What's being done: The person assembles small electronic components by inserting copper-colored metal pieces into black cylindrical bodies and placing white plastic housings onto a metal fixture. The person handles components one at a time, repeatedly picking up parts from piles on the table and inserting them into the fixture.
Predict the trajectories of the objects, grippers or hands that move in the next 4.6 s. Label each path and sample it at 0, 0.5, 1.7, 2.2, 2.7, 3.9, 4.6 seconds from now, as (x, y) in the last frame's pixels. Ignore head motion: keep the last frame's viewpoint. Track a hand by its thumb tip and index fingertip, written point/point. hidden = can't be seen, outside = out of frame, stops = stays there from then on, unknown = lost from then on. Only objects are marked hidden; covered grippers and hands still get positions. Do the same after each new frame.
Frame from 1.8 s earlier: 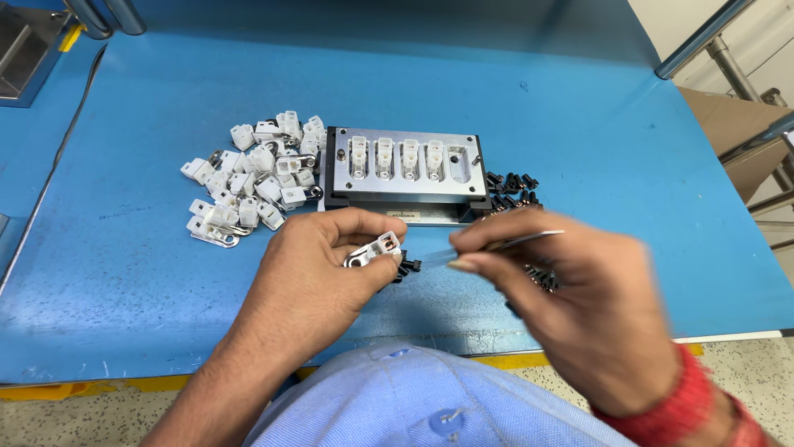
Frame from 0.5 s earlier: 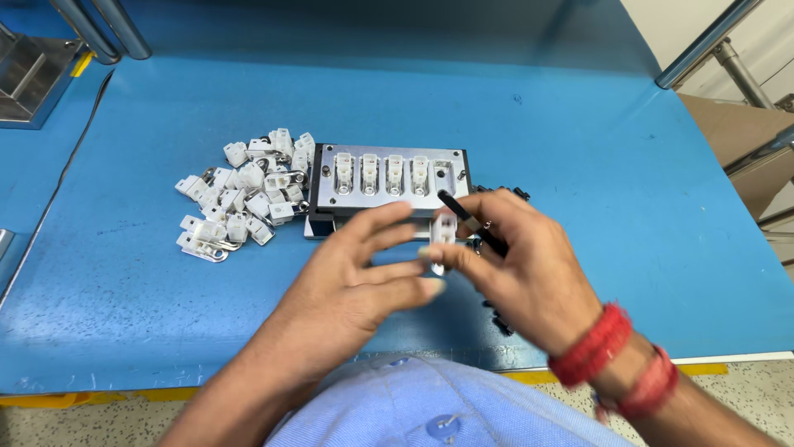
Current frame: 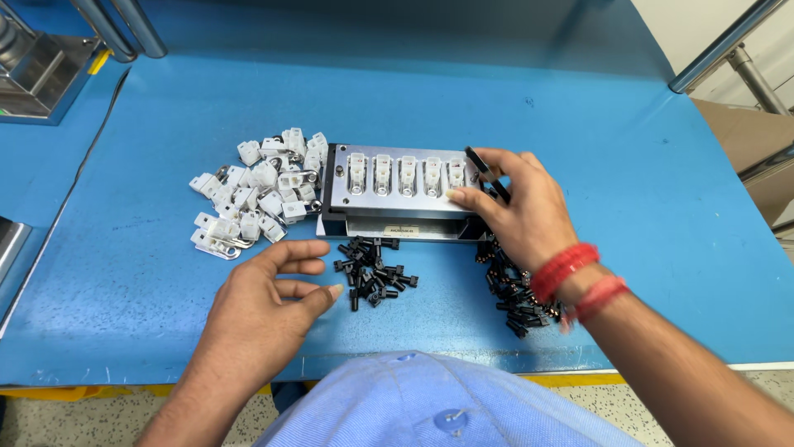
black tweezers: (488, 175) (443, 286) (638, 276) (723, 279) (695, 331) hidden hidden
handful of black cylindrical bodies: (372, 271) (372, 271) (380, 283) (360, 283) stops
left hand: (341, 293)/(327, 251) (381, 317)/(361, 241) (413, 307)/(402, 269) (386, 293)/(381, 259) (385, 281)/(378, 247) (387, 271)/(376, 252) (385, 270)/(378, 246)
right hand: (455, 196)/(477, 160) (436, 305)/(438, 265) (630, 300)/(643, 289) (695, 305)/(716, 295) (681, 288)/(708, 262) (605, 108)/(606, 111) (613, 74)/(602, 85)

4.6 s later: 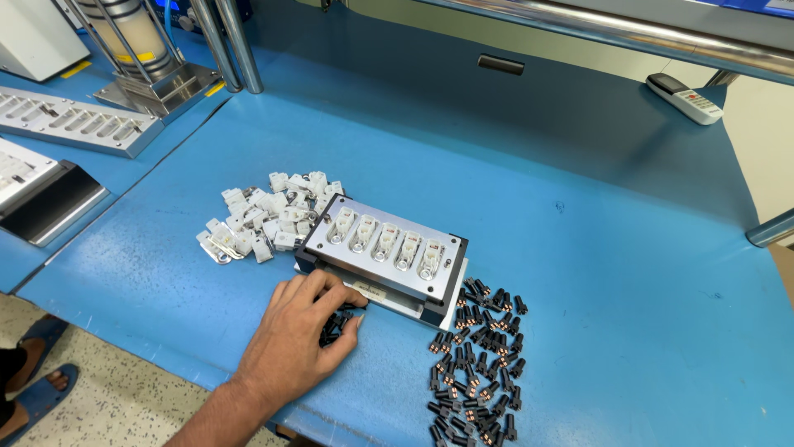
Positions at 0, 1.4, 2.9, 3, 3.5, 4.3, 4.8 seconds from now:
handful of black cylindrical bodies: (334, 325) (359, 334) (333, 306) (334, 306) (345, 312) (328, 320) (328, 309)
handful of small copper clips: hidden hidden (685, 306) (685, 314) (676, 339) (626, 307) (616, 309)
left hand: (358, 325)/(360, 300) (382, 340)/(371, 324) (364, 304)/(339, 308) (365, 303)/(339, 307) (373, 308)/(347, 314) (360, 342)/(349, 313) (363, 324)/(351, 300)
right hand: (678, 204)/(665, 212) (764, 306)/(758, 298) (643, 263)/(628, 276) (642, 264)/(633, 275) (703, 324)/(678, 320) (722, 233)/(701, 231) (636, 228)/(627, 224)

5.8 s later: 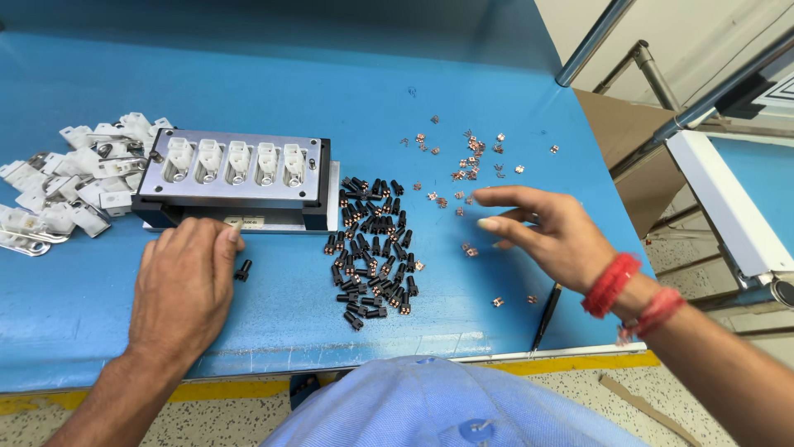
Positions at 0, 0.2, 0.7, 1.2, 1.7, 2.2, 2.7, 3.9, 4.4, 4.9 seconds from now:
black tweezers: (546, 315) (546, 315) (546, 315) (546, 315) (546, 315) (546, 315) (546, 315) (557, 281) (471, 237) (448, 249)
handful of black cylindrical bodies: (222, 262) (223, 262) (226, 263) (351, 341) (325, 337) (245, 363) (243, 369) (330, 359) (325, 376) (318, 378)
left hand: (234, 232)/(230, 251) (214, 217)/(219, 245) (206, 213)/(230, 218) (341, 274)/(378, 280) (320, 262)/(352, 282) (270, 271)/(294, 311) (273, 288)/(301, 325) (377, 287)/(395, 319) (358, 291)/(384, 318) (343, 292)/(373, 316)
right hand: (488, 227)/(477, 201) (503, 270)/(496, 248) (473, 289)/(471, 277) (410, 287)/(400, 256) (344, 283)/(337, 243) (287, 309)/(287, 248) (273, 316)/(282, 260) (546, 259)/(561, 274) (461, 240)/(462, 204) (444, 254)/(444, 241)

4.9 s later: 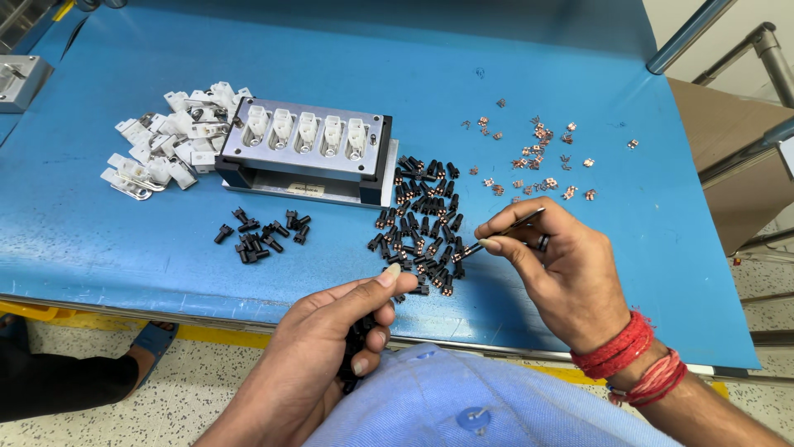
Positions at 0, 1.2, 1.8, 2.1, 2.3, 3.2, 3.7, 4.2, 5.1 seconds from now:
black tweezers: (499, 233) (528, 262) (491, 249) (474, 287) (417, 249) (500, 253) (470, 234) (391, 229) (461, 261)
handful of black cylindrical bodies: (357, 343) (376, 341) (387, 336) (368, 396) (327, 330) (314, 282) (351, 289) (327, 285) (327, 303)
left hand: (389, 267)/(415, 294) (406, 277)/(432, 300) (407, 266)/(424, 293) (410, 289)/(421, 327) (335, 264)/(359, 286) (326, 248)/(355, 257) (355, 244)/(379, 246) (344, 232)/(369, 230) (353, 272)/(367, 277)
right hand: (494, 243)/(496, 230) (498, 275)/(501, 253) (447, 272)/(434, 256) (441, 322)/(423, 302) (393, 299)/(392, 260) (477, 267)/(490, 250) (440, 261)/(439, 243) (376, 258)/(372, 235) (444, 278)/(461, 253)

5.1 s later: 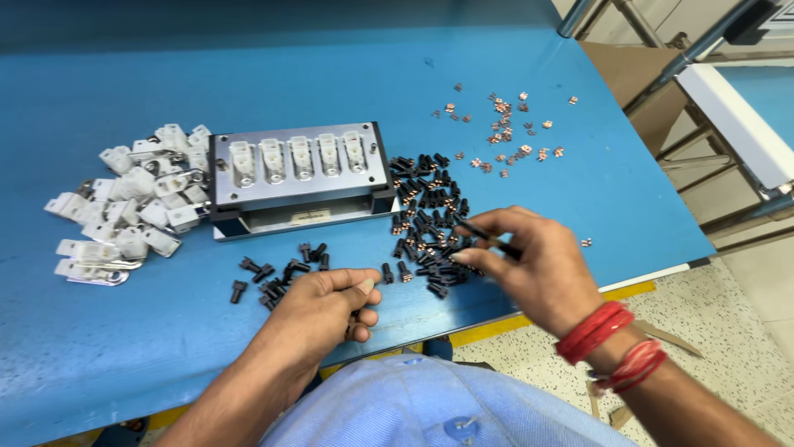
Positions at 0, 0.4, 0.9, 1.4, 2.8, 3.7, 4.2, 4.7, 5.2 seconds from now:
black tweezers: (489, 238) (563, 228) (502, 212) (396, 224) (435, 276) (590, 237) (473, 234) (474, 226) (450, 274)
handful of black cylindrical bodies: (351, 324) (356, 318) (372, 307) (356, 302) (348, 342) (385, 334) (394, 319) (399, 320) hidden
left hand: (369, 284)/(378, 285) (369, 280)/(380, 282) (364, 263)/(390, 271) (347, 244)/(367, 247) (347, 289)/(361, 302) (407, 297)/(416, 304) (405, 269)/(429, 277) (399, 262)/(423, 276) (433, 300)/(431, 329)
right hand: (461, 261)/(466, 233) (531, 240)/(541, 223) (478, 238)/(470, 220) (377, 262)/(371, 238) (431, 316)/(409, 277) (559, 256)/(571, 246) (437, 276)/(441, 243) (434, 265)/(438, 231) (440, 327)/(421, 297)

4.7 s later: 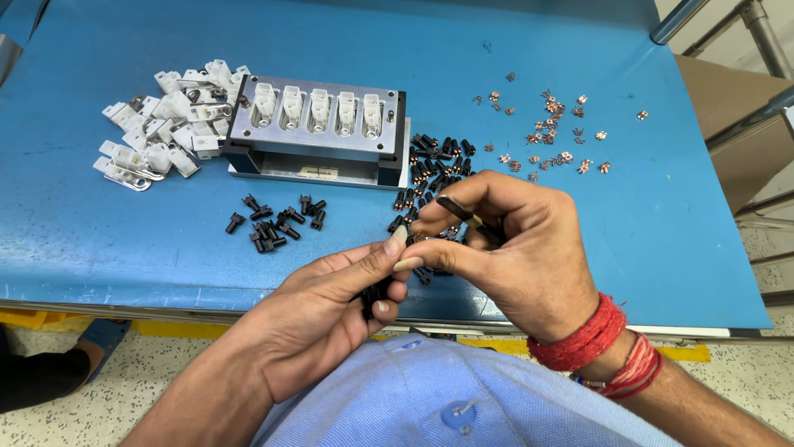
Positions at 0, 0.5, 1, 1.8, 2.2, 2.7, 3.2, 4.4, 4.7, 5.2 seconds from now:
black tweezers: (471, 220) (439, 265) (495, 239) (555, 168) (578, 209) (578, 228) (530, 225) (465, 223) (443, 266) (569, 232)
handful of black cylindrical bodies: (373, 294) hidden hidden (346, 323) (347, 313) (334, 310) (360, 297) (325, 306) (317, 308) (348, 331)
left hand: (388, 238)/(411, 259) (416, 286)/(409, 316) (385, 298)/(398, 295) (384, 286)/(394, 281) (389, 276)/(401, 273) (383, 277)/(395, 274) (387, 246)/(403, 262) (377, 248)/(388, 256) (345, 271)/(361, 275) (382, 305)/(396, 300)
right hand: (419, 249)/(434, 216) (412, 314)/(405, 279) (453, 270)/(470, 247) (517, 186)/(536, 176) (543, 230)/(553, 219) (549, 239)/(548, 229) (496, 244)/(498, 224) (430, 264)/(433, 243) (413, 300)/(426, 275) (514, 247)/(530, 233)

